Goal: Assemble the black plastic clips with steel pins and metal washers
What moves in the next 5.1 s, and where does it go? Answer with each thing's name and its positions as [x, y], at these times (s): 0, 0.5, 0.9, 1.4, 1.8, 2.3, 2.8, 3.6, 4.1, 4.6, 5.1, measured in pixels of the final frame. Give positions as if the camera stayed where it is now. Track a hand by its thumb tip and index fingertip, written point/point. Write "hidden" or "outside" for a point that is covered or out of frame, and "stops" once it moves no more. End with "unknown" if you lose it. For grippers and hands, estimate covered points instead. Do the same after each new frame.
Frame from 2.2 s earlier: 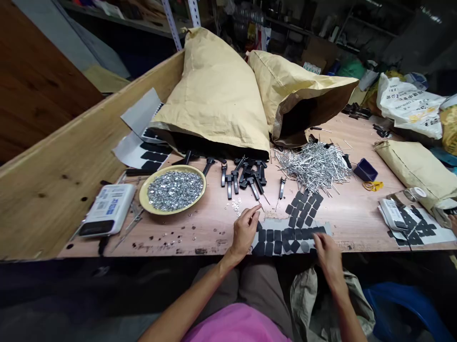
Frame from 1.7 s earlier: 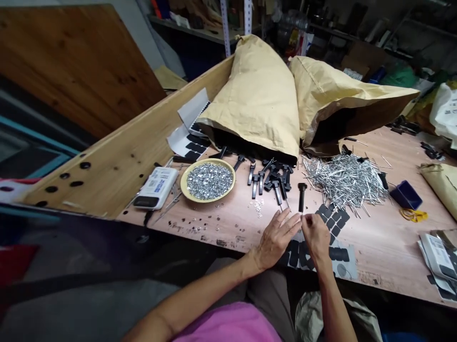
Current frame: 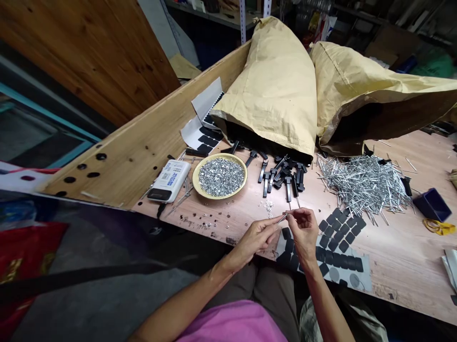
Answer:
black plastic clip with steel pin: [274, 225] [275, 225] [281, 233] [286, 230] [291, 259] [313, 295] [340, 298] [334, 306] [331, 312] hidden hidden
black plastic clip with steel pin: [288, 190] [288, 190] [288, 190] [288, 190] [288, 190] [288, 190] [286, 196] [303, 228] [285, 226] [275, 232] [246, 252]
left hand: [280, 223]/[283, 214] [282, 226]/[284, 217] [286, 235]/[293, 233] [288, 230]/[294, 227] [302, 233]/[305, 237] [304, 251]/[307, 253] [289, 208]/[289, 211] [314, 230]/[319, 230] [293, 230]/[297, 227] [283, 235]/[287, 229] [263, 234]/[264, 232]
right hand: [288, 214]/[296, 213] [289, 220]/[284, 215] [294, 227]/[289, 227] [297, 221]/[299, 225] [292, 248]/[286, 238] [309, 275]/[300, 279] [338, 296]/[328, 300] [330, 297]/[320, 302] [307, 285]/[300, 295] unknown

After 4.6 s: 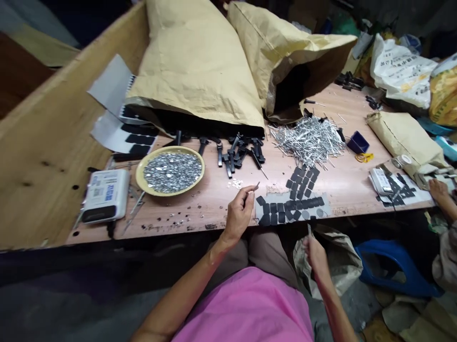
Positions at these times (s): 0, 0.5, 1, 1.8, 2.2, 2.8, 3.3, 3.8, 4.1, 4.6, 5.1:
black plastic clip with steel pin: [248, 195] [227, 222] [221, 222] [236, 210] [239, 211] [248, 208] [253, 211] [256, 205] [258, 204] [259, 221] [298, 223]
left hand: [254, 194]/[258, 189] [239, 202]/[241, 202] [234, 199]/[235, 196] [247, 199]/[252, 196] [251, 199]/[254, 195] [256, 207]/[262, 207] [259, 213]/[264, 214] [258, 209]/[266, 206] [259, 209]/[267, 207] [264, 193]/[266, 198] [266, 177]/[272, 176]

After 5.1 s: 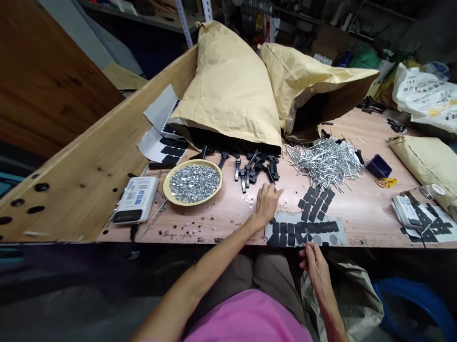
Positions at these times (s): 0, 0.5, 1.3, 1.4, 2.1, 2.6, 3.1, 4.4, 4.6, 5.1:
black plastic clip with steel pin: [308, 252] [328, 255] [323, 260] [283, 258] hidden hidden hidden hidden hidden hidden
black plastic clip with steel pin: [271, 175] [274, 183] [270, 200] [268, 201] [241, 253] [229, 249] [232, 245] [259, 232] [261, 228] [262, 227]
left hand: [277, 197]/[283, 195] [280, 189]/[282, 191] [276, 203]/[281, 198] [273, 204]/[277, 199] [260, 225]/[262, 220] [244, 220]/[244, 212] [248, 218]/[250, 211] [265, 233]/[272, 227] [265, 228]/[272, 226] [268, 227]/[273, 225]
right hand: [306, 244]/[301, 247] [327, 255]/[325, 259] [294, 250]/[291, 256] [286, 250]/[285, 257] [342, 271]/[338, 274] [257, 198]/[253, 198] [255, 201]/[257, 199] [270, 225]/[265, 225] [270, 223]/[266, 223] [270, 221]/[267, 221]

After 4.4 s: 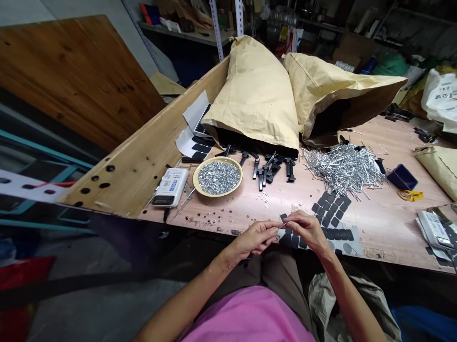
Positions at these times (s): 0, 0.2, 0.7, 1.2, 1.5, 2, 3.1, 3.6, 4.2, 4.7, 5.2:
black plastic clip with steel pin: [275, 228] [276, 225] [277, 225] [279, 223] [279, 223] [282, 222] [301, 257] [329, 265] [338, 266] [371, 255] [364, 253]
left hand: [280, 230]/[286, 227] [280, 225]/[286, 225] [283, 225]/[287, 224] [286, 225]/[290, 226] [287, 223]/[291, 225] [286, 220]/[288, 224] [303, 243]/[305, 249] [274, 223]/[278, 224] [270, 221]/[274, 221] [312, 225]/[315, 222] [345, 218]/[345, 224]
right hand: [286, 223]/[280, 222] [285, 221]/[281, 222] [285, 220]/[282, 220] [287, 221]/[283, 223] [291, 218]/[286, 215] [295, 214]/[294, 224] [308, 254]/[300, 263] [329, 262]/[326, 264] [331, 265]/[324, 272] [370, 246]/[362, 249] [363, 245]/[358, 249]

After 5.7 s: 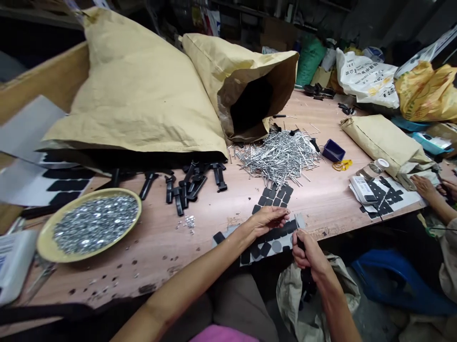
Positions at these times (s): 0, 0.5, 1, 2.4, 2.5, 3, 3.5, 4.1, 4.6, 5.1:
black plastic clip with steel pin: [301, 251] [283, 260] [273, 245] [266, 237] [265, 237] [262, 239] [253, 236] [239, 230] [248, 230] [247, 241]
left hand: [291, 208]/[290, 216] [270, 219]/[271, 222] [267, 220]/[267, 222] [266, 215]/[265, 217] [267, 216]/[265, 217] [264, 215]/[265, 219] [263, 216]/[264, 205] [253, 224]/[263, 216] [263, 225]/[263, 227] [263, 237]/[263, 240]
right hand: [294, 231]/[294, 241] [272, 241]/[274, 250] [271, 240]/[271, 252] [265, 234]/[259, 241] [265, 234]/[260, 242] [261, 234]/[260, 246] [256, 222]/[253, 219] [258, 214]/[255, 215] [264, 220]/[262, 219] [265, 231]/[261, 230]

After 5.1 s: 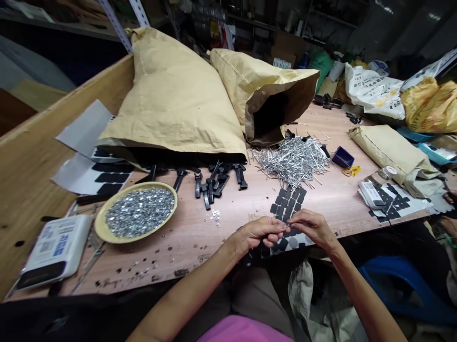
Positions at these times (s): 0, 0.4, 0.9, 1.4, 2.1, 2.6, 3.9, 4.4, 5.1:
black plastic clip with steel pin: [275, 233] [277, 233] [281, 230] [282, 226] [280, 227] [281, 227] [281, 227] [276, 229] [265, 230]
left hand: [291, 229]/[287, 233] [293, 230]/[288, 235] [293, 226]/[291, 232] [289, 223]/[290, 227] [286, 225]/[289, 228] [286, 224]/[289, 227] [286, 226]/[289, 229] [280, 228]/[283, 231] [274, 230]/[271, 237]
right hand: [291, 224]/[286, 225] [292, 229]/[287, 230] [292, 226]/[289, 226] [289, 220]/[288, 221] [287, 224]/[289, 227] [289, 224]/[287, 224] [288, 227]/[283, 229] [281, 227]/[282, 234] [278, 232]/[271, 231]

